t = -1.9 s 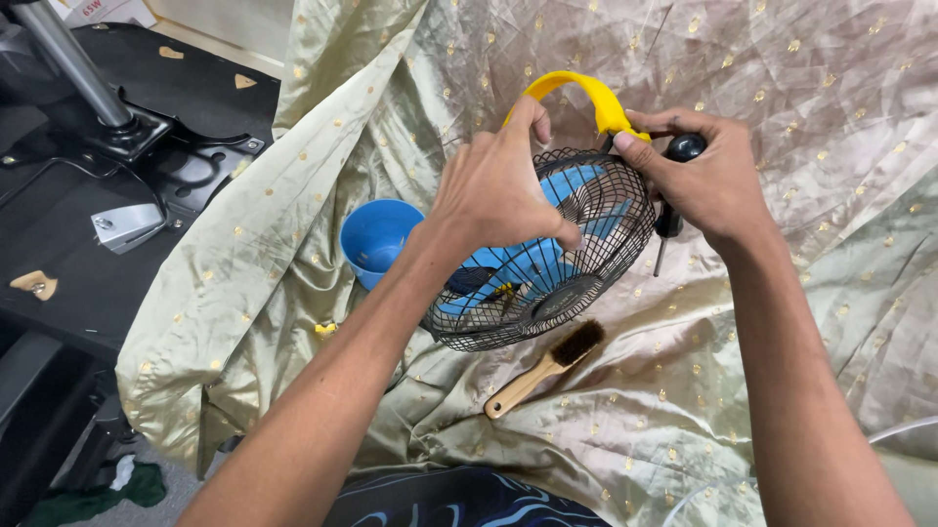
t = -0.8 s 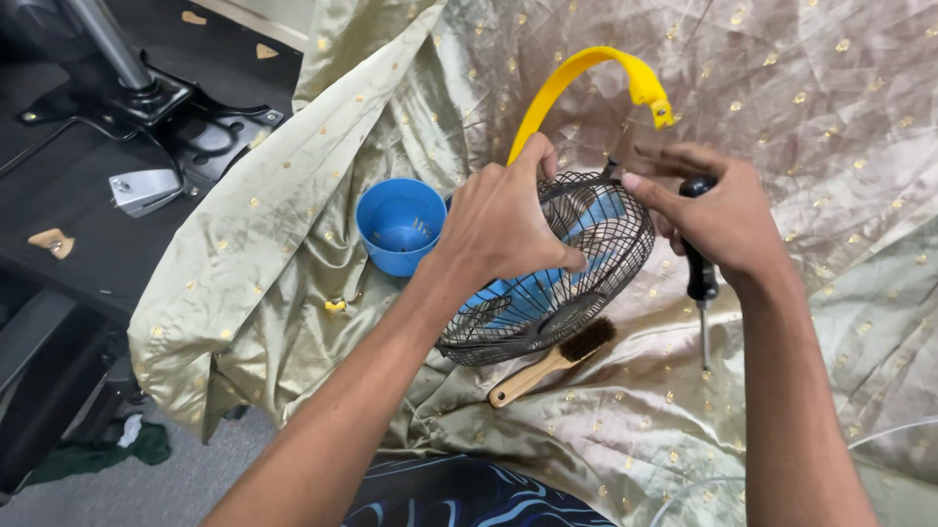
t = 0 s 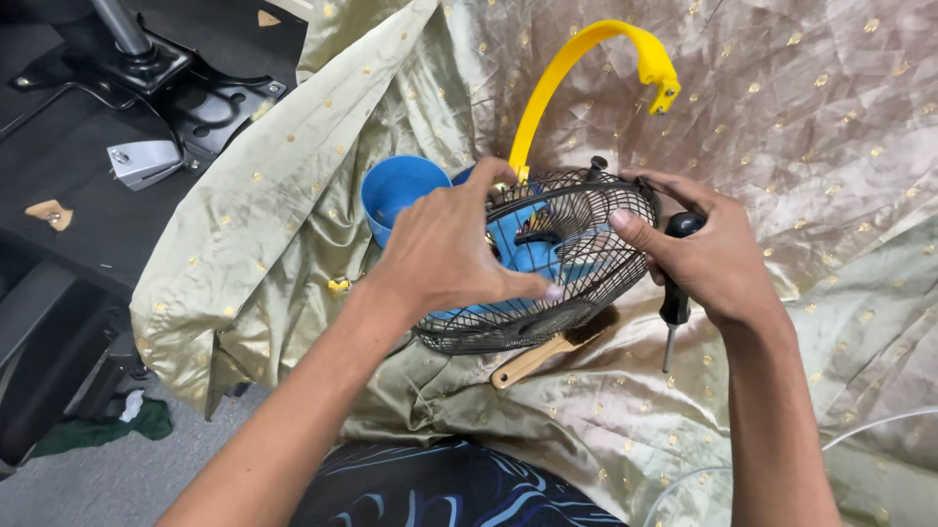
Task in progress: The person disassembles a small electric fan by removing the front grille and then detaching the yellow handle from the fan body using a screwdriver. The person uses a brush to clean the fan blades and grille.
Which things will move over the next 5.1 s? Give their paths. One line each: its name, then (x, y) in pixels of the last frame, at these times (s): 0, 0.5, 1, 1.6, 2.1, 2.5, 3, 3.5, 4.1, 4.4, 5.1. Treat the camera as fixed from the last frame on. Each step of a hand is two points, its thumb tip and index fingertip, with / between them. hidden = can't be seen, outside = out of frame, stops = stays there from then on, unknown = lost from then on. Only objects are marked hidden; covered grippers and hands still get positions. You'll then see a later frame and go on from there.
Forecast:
fan head with black grille and blue blades: (536, 261) (536, 272) (559, 238) (569, 228) (578, 213) (575, 204) (579, 207) (576, 205) (574, 203) (572, 203) (566, 198)
black-handled screwdriver: (677, 291) (692, 332) (703, 331) (704, 329) (720, 311) (722, 295) (751, 193) (728, 185) (735, 157) (726, 187) (729, 144)
curved yellow fan handle with blue base: (560, 64) (560, 64) (560, 64) (560, 64) (560, 64) (560, 64) (594, 36) (591, 35) (600, 35) (605, 34) (595, 26)
left hand: (537, 294)/(501, 181) (510, 288)/(473, 209) (554, 232)/(530, 156) (580, 206)/(558, 140) (576, 198)/(550, 128) (564, 181)/(534, 117) (569, 183)/(534, 117) (571, 180)/(538, 118) (578, 169)/(547, 115) (580, 174)/(543, 116) (576, 164)/(532, 105)
right hand: (611, 221)/(623, 182) (650, 254)/(640, 226) (706, 243)/(688, 269) (717, 239)/(698, 272) (746, 195)/(703, 240) (735, 171)/(702, 224) (671, 101)/(680, 79) (680, 94)/(705, 55) (682, 81)/(705, 57) (684, 86)/(706, 65) (677, 75)/(698, 69)

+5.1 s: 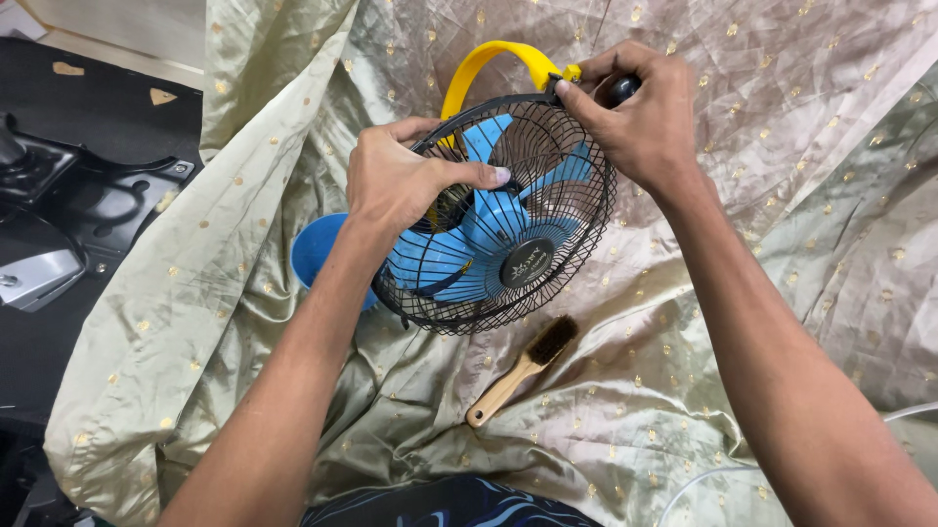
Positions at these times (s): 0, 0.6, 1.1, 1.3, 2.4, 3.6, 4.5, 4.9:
fan head with black grille and blue blades: (495, 214) (493, 222) (495, 224) (500, 235) (513, 260) (519, 249) (500, 259) (476, 293)
black-handled screwdriver: (626, 139) (619, 184) (625, 179) (623, 193) (623, 200) (637, 244) (624, 242) (629, 245)
curved yellow fan handle with blue base: (472, 62) (463, 72) (469, 76) (466, 84) (492, 91) (493, 85) (478, 91) (463, 86)
left hand: (493, 182)/(446, 135) (485, 199)/(441, 150) (483, 203)/(445, 152) (490, 213)/(447, 160) (573, 229)/(586, 129) (555, 247)/(511, 177) (534, 248)/(490, 182) (504, 282)/(458, 211)
right hand: (567, 88)/(583, 80) (543, 100)/(571, 92) (557, 111)/(581, 108) (548, 113)/(579, 118) (565, 166)/(594, 165) (588, 168)/(599, 148) (568, 151)/(573, 146) (583, 150)/(587, 132)

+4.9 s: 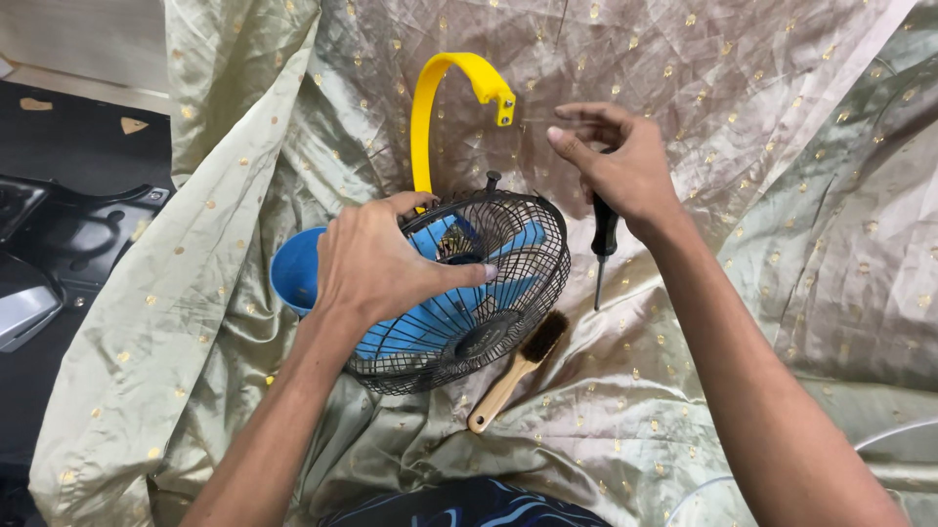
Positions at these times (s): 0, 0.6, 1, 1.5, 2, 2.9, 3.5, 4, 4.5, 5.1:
fan head with black grille and blue blades: (457, 290) (458, 275) (458, 284) (456, 290) (466, 296) (493, 272) (514, 361) (508, 254) (491, 188) (492, 162)
black-handled screwdriver: (605, 230) (587, 238) (610, 217) (603, 239) (586, 240) (669, 256) (669, 416) (672, 287) (657, 217) (653, 186)
curved yellow fan handle with blue base: (427, 85) (434, 90) (444, 93) (433, 102) (430, 105) (440, 116) stops
left hand: (484, 277)/(433, 210) (493, 254)/(438, 201) (496, 244)/(435, 200) (478, 244)/(436, 218) (495, 265)/(436, 206) (525, 277)/(455, 165) (551, 362)/(507, 284) (544, 217)/(494, 156) (518, 124)/(465, 75) (503, 108)/(436, 48)
right hand: (552, 140)/(555, 121) (538, 107)/(525, 130) (542, 134)/(551, 126) (562, 113)/(556, 114) (529, 137)/(539, 118) (628, 157)/(619, 136) (616, 392)/(594, 319) (604, 271)/(603, 212) (594, 190)/(588, 120) (582, 162)/(580, 95)

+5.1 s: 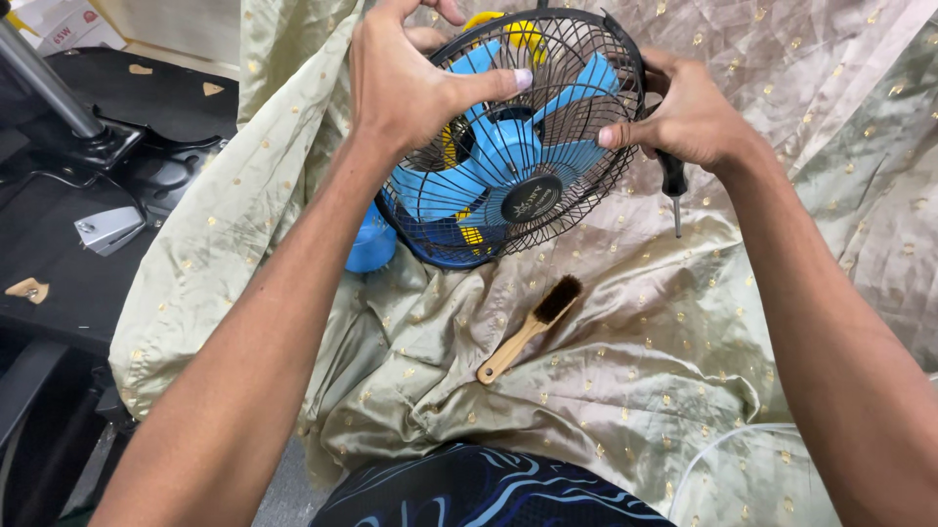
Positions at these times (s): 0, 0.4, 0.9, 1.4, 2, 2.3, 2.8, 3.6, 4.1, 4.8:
fan head with black grille and blue blades: (507, 138) (507, 138) (490, 194) (465, 226) (432, 239) (429, 234) (426, 233) (425, 231) (464, 219) (464, 219)
black-handled screwdriver: (673, 174) (663, 173) (636, 226) (648, 234) (620, 238) (609, 283) (573, 290) (568, 282) (590, 271) (626, 268)
curved yellow fan handle with blue base: (481, 22) (481, 22) (481, 22) (481, 22) (481, 22) (481, 22) (481, 22) (481, 22) (481, 22) (517, 44)
left hand: (516, 80)/(455, 19) (502, 85)/(439, 35) (486, 146)/(439, 104) (467, 183)/(420, 147) (418, 171)/(373, 160) (406, 167)/(368, 159) (392, 186)/(357, 170) (389, 203)/(357, 187) (496, 157)/(490, 168) (567, 134)/(588, 160)
right hand: (600, 145)/(604, 78) (590, 145)/(594, 74) (569, 203)/(573, 141) (563, 158)/(573, 142) (694, 186)/(692, 198) (646, 280)/(660, 280) (576, 323)/(593, 316) (574, 298)/(568, 297) (593, 298)/(594, 295) (628, 293)/(631, 296)

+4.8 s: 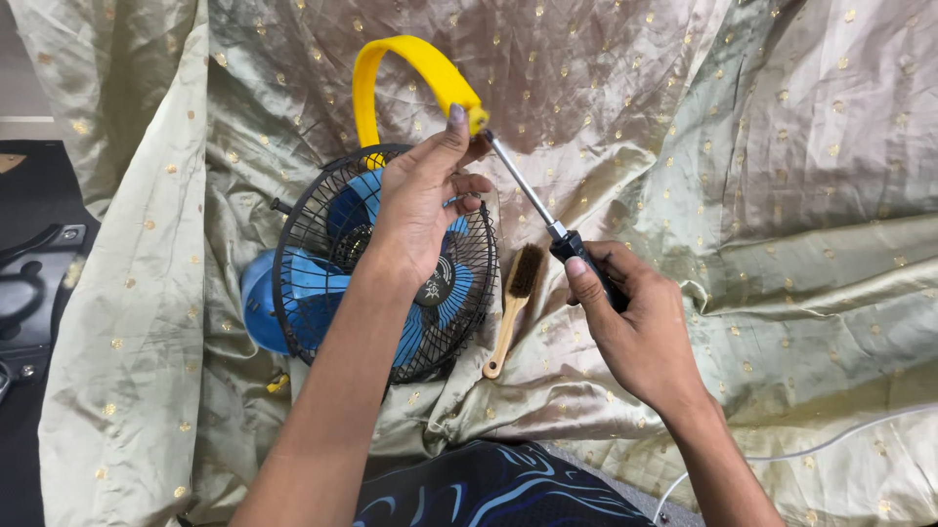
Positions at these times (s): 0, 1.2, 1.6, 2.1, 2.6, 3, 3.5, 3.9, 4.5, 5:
black-handled screwdriver: (561, 237) (559, 219) (561, 222) (565, 238) (571, 230) (581, 231) (584, 238) (584, 227) (575, 216) (563, 218)
curved yellow fan handle with blue base: (366, 62) (365, 47) (381, 44) (385, 44) (373, 48) (360, 50) (374, 46) (370, 51) (364, 35) (354, 33)
left hand: (457, 117)/(487, 134) (451, 108)/(476, 108) (462, 115)/(480, 124) (469, 129)/(473, 127) (472, 132)/(467, 139) (470, 120)/(475, 126) (476, 137)/(471, 147) (481, 144)/(472, 149) (453, 98)/(481, 102) (456, 68)/(478, 107)
right hand: (572, 264)/(574, 261) (570, 240)/(579, 241) (572, 244)/(567, 264) (592, 235)/(543, 264) (581, 232)/(574, 278) (648, 252)/(592, 246) (618, 244)/(599, 288) (595, 260)/(604, 208) (641, 228)/(565, 229) (611, 233)/(578, 245)

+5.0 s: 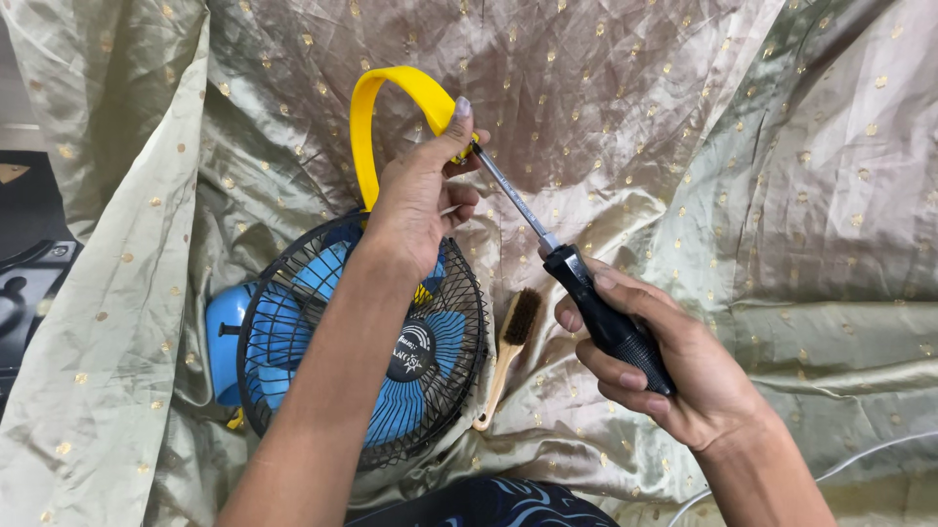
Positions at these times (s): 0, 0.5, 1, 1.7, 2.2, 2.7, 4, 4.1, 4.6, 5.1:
black-handled screwdriver: (564, 265) (563, 264) (581, 259) (577, 262) (585, 270) (584, 268) (564, 269) (563, 268) (577, 284) (556, 160)
curved yellow fan handle with blue base: (363, 91) (357, 93) (361, 93) (364, 98) (369, 97) (371, 95) (369, 98) (368, 102) (367, 99) (343, 108)
left hand: (464, 110)/(484, 147) (463, 124)/(475, 151) (468, 133)/(481, 153) (477, 147)/(484, 158) (481, 141)/(494, 158) (474, 144)/(493, 155) (479, 155)/(476, 167) (483, 157)/(479, 173) (466, 176)/(493, 169) (295, 323)/(228, 320)
right hand: (613, 284)/(579, 293) (592, 274)/(558, 315) (624, 297)/(598, 256) (621, 288)/(624, 258) (625, 285)/(580, 290) (630, 284)/(589, 294) (572, 308)/(575, 252) (575, 310)/(580, 253) (582, 315)/(570, 309) (485, 193)/(520, 191)

